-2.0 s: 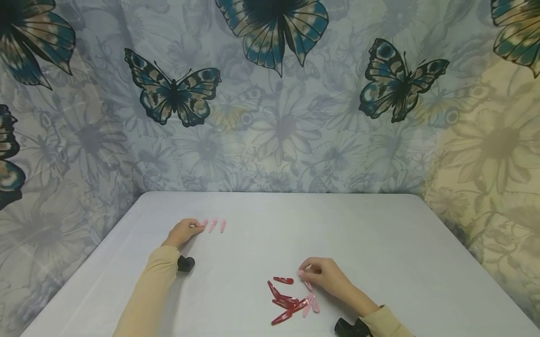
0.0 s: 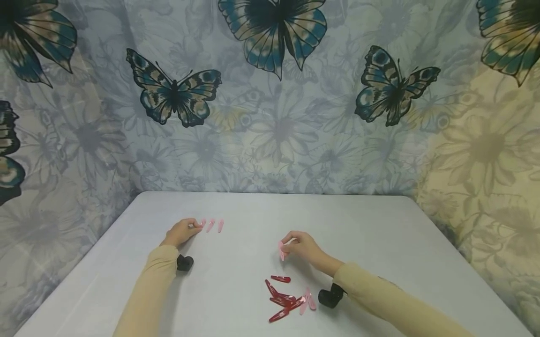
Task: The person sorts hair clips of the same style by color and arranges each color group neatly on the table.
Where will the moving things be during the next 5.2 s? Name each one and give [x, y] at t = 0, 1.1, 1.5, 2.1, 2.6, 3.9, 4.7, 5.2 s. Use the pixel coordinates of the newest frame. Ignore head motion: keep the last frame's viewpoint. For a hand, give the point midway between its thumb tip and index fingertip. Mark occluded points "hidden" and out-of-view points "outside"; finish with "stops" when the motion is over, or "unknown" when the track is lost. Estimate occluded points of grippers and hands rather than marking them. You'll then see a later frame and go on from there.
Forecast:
pink snap hair clip: [282, 250] [253, 231] [242, 221] [230, 224] stops
right hand: [288, 248] [260, 228] [249, 219] [238, 222] [237, 221] [237, 222] [240, 221] [247, 217]

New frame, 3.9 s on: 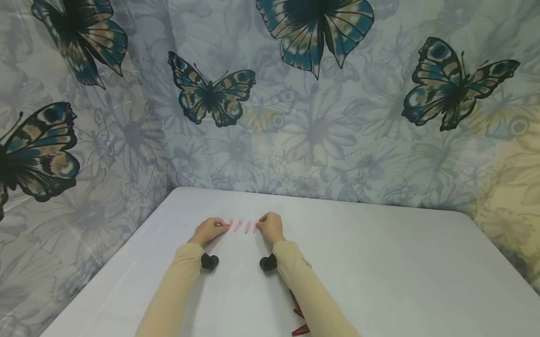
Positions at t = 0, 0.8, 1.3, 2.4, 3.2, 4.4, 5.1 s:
pink snap hair clip: [332, 323] [332, 323] [332, 323] [332, 323] [332, 323] [337, 310] [344, 306]
right hand: [265, 225] [268, 225] [275, 222] [327, 261] [343, 302] [350, 312] [348, 302]

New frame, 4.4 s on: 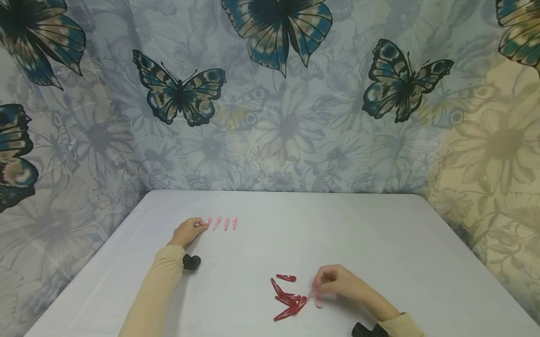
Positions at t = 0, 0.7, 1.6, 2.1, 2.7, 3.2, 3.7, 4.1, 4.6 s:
pink snap hair clip: [313, 291] [319, 287] [320, 287] [319, 283] [319, 281] [319, 281] [314, 278] [310, 265] [290, 232]
right hand: [324, 290] [322, 282] [323, 280] [324, 279] [324, 276] [324, 275] [320, 274] [315, 261] [295, 231]

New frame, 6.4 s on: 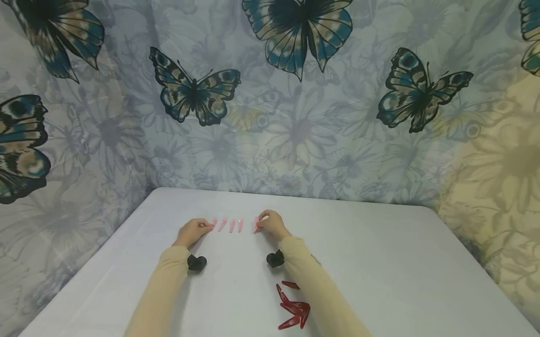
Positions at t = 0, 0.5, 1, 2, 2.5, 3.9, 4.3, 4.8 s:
right hand: [265, 223] [259, 222] [259, 224] [264, 220] [269, 210] [317, 274] [326, 308] [326, 307]

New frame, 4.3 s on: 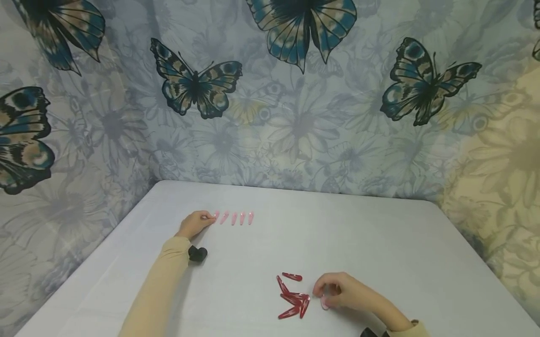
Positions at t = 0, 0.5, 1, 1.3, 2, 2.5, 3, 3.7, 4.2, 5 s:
pink snap hair clip: [323, 301] [322, 298] [321, 299] [321, 304] [323, 294] [322, 294] [325, 270] [312, 259] [310, 258] [306, 252]
right hand: [325, 301] [325, 300] [327, 302] [327, 305] [327, 291] [327, 292] [329, 266] [319, 254] [317, 259] [316, 257]

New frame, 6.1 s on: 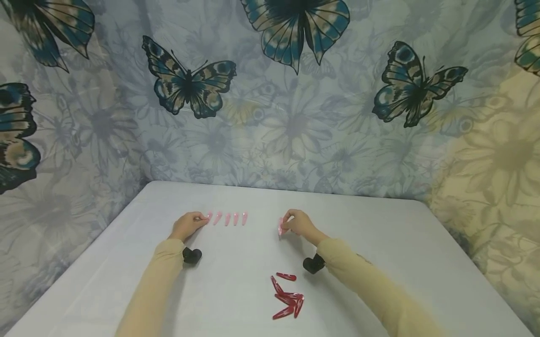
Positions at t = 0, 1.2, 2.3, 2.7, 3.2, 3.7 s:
pink snap hair clip: [281, 227] [257, 218] stops
right hand: [289, 225] [266, 217] stops

